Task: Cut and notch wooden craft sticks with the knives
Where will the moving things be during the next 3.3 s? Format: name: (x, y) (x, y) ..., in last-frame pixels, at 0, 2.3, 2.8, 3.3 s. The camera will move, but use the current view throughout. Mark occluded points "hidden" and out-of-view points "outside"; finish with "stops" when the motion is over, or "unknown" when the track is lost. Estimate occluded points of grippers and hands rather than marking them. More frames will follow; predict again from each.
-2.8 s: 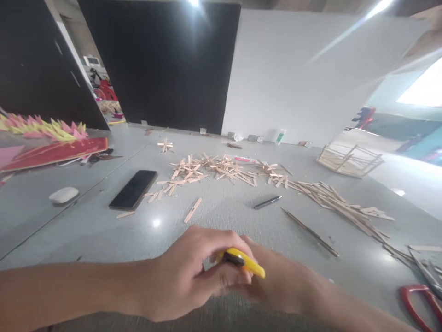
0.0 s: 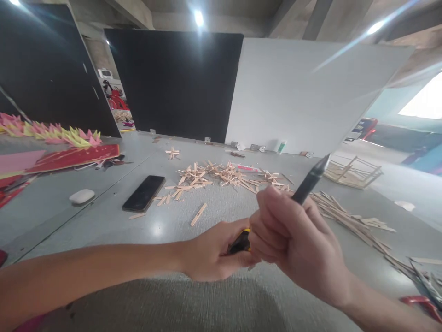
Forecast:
yellow and black utility knife: (240, 242) (247, 245) stops
black pen: (307, 184) (335, 181) hidden hidden

